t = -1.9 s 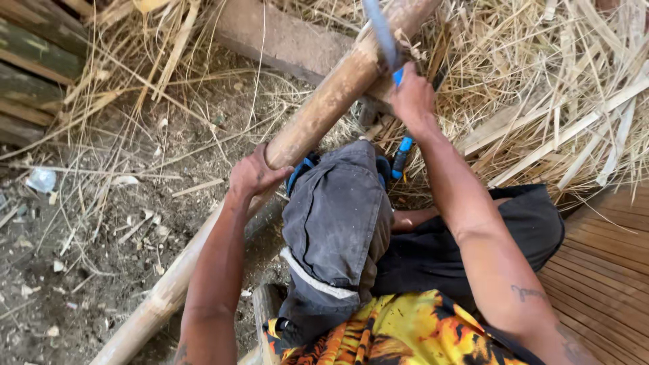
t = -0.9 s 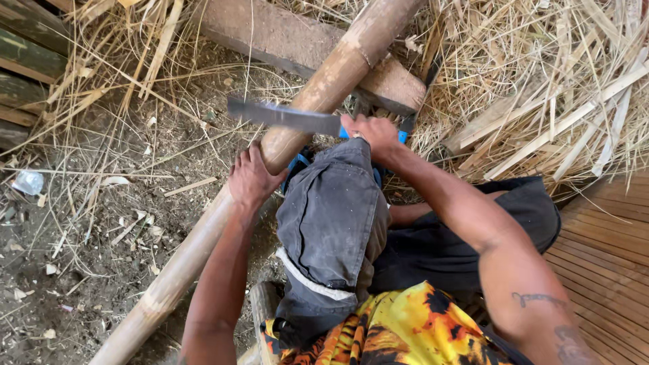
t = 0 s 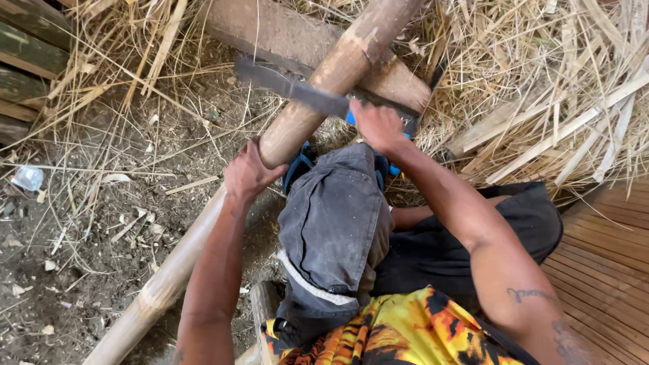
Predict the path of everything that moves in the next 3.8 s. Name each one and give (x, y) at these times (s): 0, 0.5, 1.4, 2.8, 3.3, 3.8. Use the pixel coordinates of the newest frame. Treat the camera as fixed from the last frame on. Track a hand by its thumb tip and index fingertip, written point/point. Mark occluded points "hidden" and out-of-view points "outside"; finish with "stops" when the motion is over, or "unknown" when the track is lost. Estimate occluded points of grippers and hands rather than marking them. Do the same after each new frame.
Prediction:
machete with blue handle: (322, 102) (376, 59) (340, 107) (388, 47) (408, 36) (385, 44)
right hand: (370, 114)/(367, 106) (400, 105)/(409, 93) (381, 112)/(383, 102) (401, 88)/(411, 78) (415, 70)/(422, 63) (401, 78)/(404, 72)

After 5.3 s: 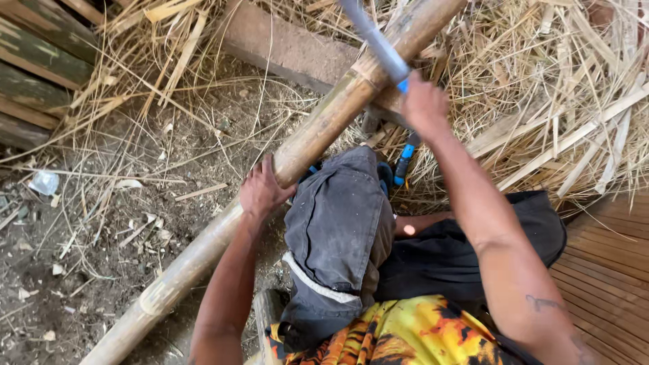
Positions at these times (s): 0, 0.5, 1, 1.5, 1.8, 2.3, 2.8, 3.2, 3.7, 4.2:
machete with blue handle: (386, 55) (354, 80) (378, 55) (347, 82) (404, 41) (318, 139) (319, 129) (344, 80) (370, 86) (454, 106)
right hand: (413, 95)/(414, 86) (389, 108)/(389, 101) (401, 92)/(405, 82) (379, 117)/(379, 107) (422, 75)/(425, 64) (389, 117)/(391, 108) (354, 140)/(358, 124) (383, 117)/(381, 109) (406, 118)/(409, 100) (440, 136)/(455, 140)

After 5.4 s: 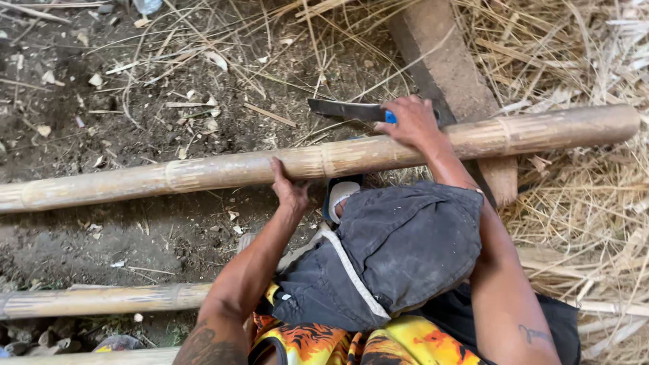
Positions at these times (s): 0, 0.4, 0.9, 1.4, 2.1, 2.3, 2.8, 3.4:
long bamboo pole: (304, 162) (299, 164) (256, 69) (344, 23) outside (517, 10) (435, 95) (363, 131)
machete with blue handle: (367, 113) (371, 134) stops
left hand: (272, 161)/(281, 165) (271, 160)/(280, 162) (220, 83)/(176, 63) (303, 19)/outside (452, 63)/outside (514, 70)/outside (359, 151)/(363, 79) (364, 158)/(376, 107)
right hand: (379, 130)/(383, 107) (369, 178)/(363, 131) (339, 111)/(347, 25) (335, 89)/outside (477, 90)/outside (551, 78)/outside outside (406, 125)/(396, 118)

